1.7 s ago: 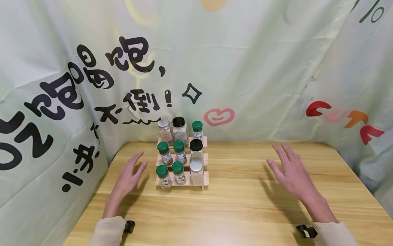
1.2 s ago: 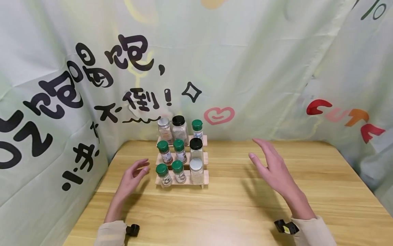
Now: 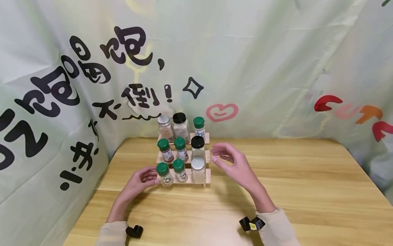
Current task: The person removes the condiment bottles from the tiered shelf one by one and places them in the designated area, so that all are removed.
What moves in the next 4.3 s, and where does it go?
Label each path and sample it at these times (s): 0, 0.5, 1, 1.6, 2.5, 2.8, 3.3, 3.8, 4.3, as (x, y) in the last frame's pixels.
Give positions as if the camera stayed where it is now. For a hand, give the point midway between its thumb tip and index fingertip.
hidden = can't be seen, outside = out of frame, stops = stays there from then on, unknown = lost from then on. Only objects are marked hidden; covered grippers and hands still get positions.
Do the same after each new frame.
silver-lidded glass spice jar: (198, 170) (198, 170) (198, 170) (197, 173) (217, 162) (223, 155) (224, 146) stops
right hand: (215, 154) (204, 164) (201, 168) (197, 169) (220, 158) (225, 151) (227, 141) stops

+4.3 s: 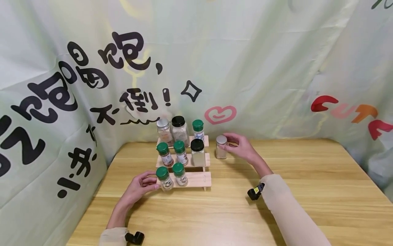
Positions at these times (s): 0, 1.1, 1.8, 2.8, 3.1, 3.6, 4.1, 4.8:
green-capped spice bottle: (180, 174) (180, 174) (180, 174) (180, 174) (179, 174) (181, 175) (192, 169) (208, 159)
right hand: (226, 141) (225, 149) (202, 164) (181, 170) (179, 170) (180, 170) (192, 163) (210, 153)

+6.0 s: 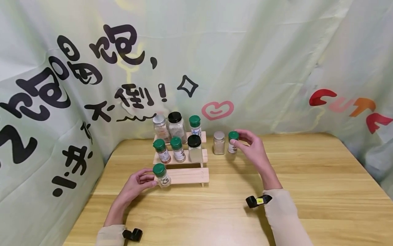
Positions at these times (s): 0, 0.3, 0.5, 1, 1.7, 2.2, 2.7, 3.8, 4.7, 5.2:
right hand: (236, 136) (241, 135) (241, 135) (242, 136) (247, 132) (247, 130) (230, 134) (193, 154) (175, 169) (168, 172)

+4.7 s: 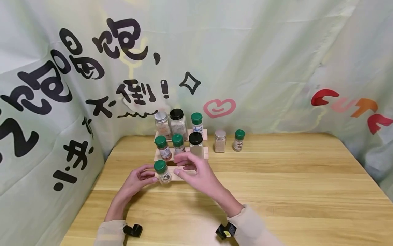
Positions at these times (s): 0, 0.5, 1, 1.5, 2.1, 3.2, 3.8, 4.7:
green-capped spice bottle: (163, 172) (163, 172) (162, 171) (163, 172) (164, 171) (186, 156) (208, 145) (235, 138)
right hand: (176, 166) (169, 169) (161, 166) (159, 169) (161, 167) (185, 150) (208, 137) (238, 128)

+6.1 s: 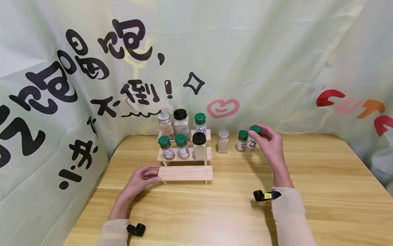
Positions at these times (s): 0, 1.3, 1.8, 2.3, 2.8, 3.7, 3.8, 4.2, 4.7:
right hand: (257, 128) (263, 133) (263, 132) (270, 129) (267, 127) (245, 131) (242, 132) (232, 137) (221, 142)

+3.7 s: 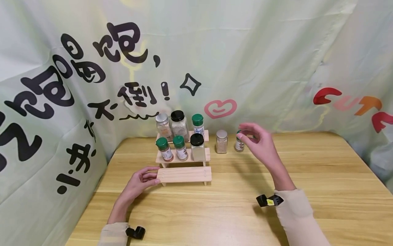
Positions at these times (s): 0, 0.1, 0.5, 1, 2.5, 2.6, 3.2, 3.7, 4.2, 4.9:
black-lidded glass spice jar: (197, 147) (197, 147) (197, 147) (197, 147) (198, 147) (198, 147) (206, 151) (213, 153) (217, 153) (226, 151)
right hand: (243, 131) (240, 132) (230, 137) (218, 143) (198, 141) (198, 141) (207, 143) (214, 147) (219, 148) (228, 146)

